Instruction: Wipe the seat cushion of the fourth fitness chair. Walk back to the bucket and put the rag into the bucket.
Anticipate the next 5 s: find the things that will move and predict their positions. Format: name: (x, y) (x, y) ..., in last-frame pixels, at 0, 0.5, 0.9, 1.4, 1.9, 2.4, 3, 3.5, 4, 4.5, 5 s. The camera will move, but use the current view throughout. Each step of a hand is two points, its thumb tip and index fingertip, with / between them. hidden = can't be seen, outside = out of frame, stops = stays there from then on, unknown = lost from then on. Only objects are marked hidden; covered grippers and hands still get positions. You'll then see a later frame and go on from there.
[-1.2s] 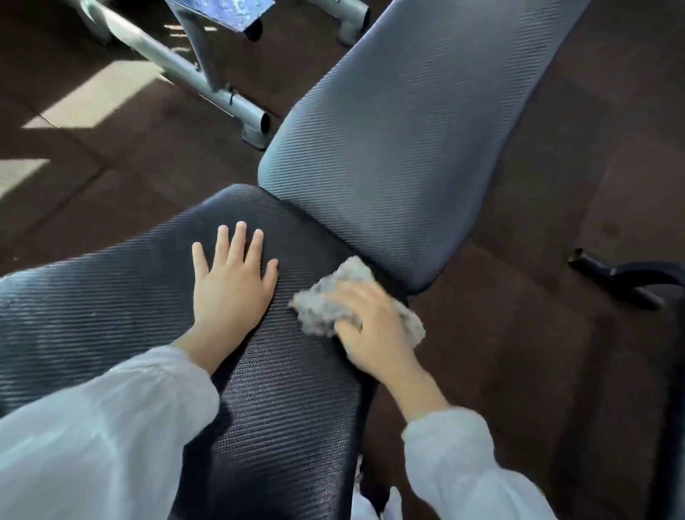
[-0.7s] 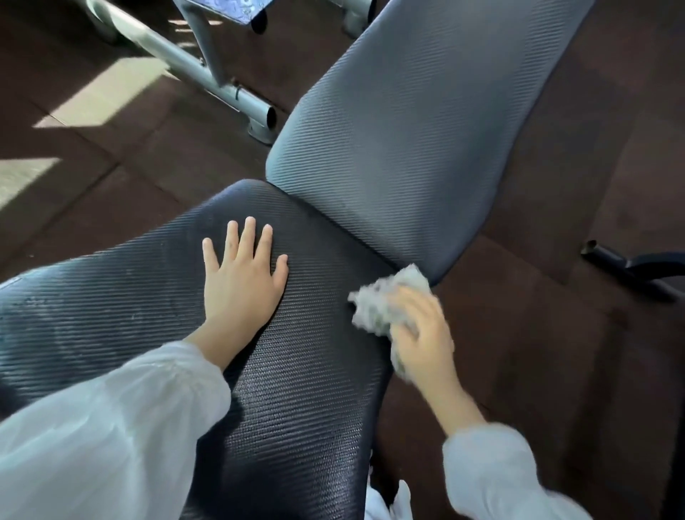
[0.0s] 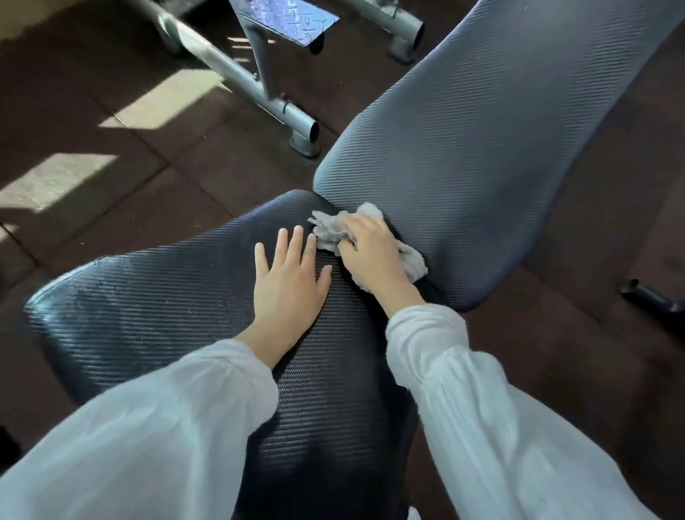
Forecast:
gray cleaning rag: (362, 238) (433, 295) (482, 369) outside hidden hidden hidden hidden hidden hidden hidden
left hand: (327, 260)/(309, 225) (326, 261)/(308, 226) (395, 324)/(386, 281) outside unknown
right hand: (346, 238)/(339, 226) (434, 281)/(443, 267) (485, 348)/(489, 332) outside unknown

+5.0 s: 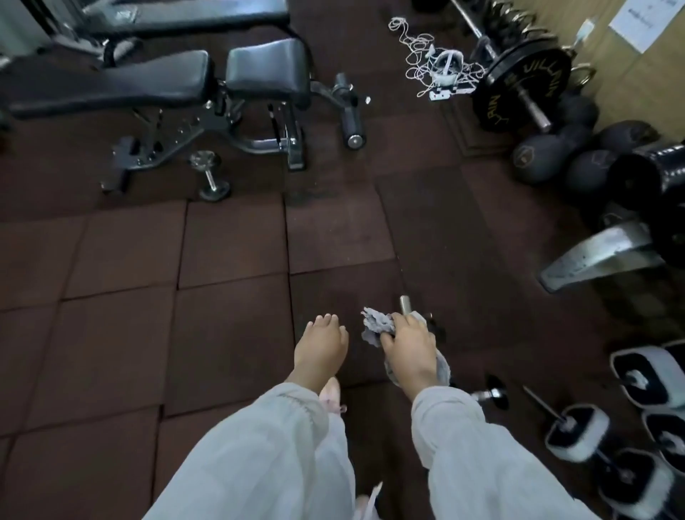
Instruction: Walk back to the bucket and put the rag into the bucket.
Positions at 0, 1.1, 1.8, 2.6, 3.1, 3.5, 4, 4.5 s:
gray cleaning rag: (399, 339) (449, 49) outside outside outside outside outside outside
left hand: (337, 323)/(334, 318) (413, 40)/(408, 50) outside outside outside outside outside outside
right hand: (387, 329)/(390, 314) (445, 42)/(446, 44) outside outside outside outside outside outside

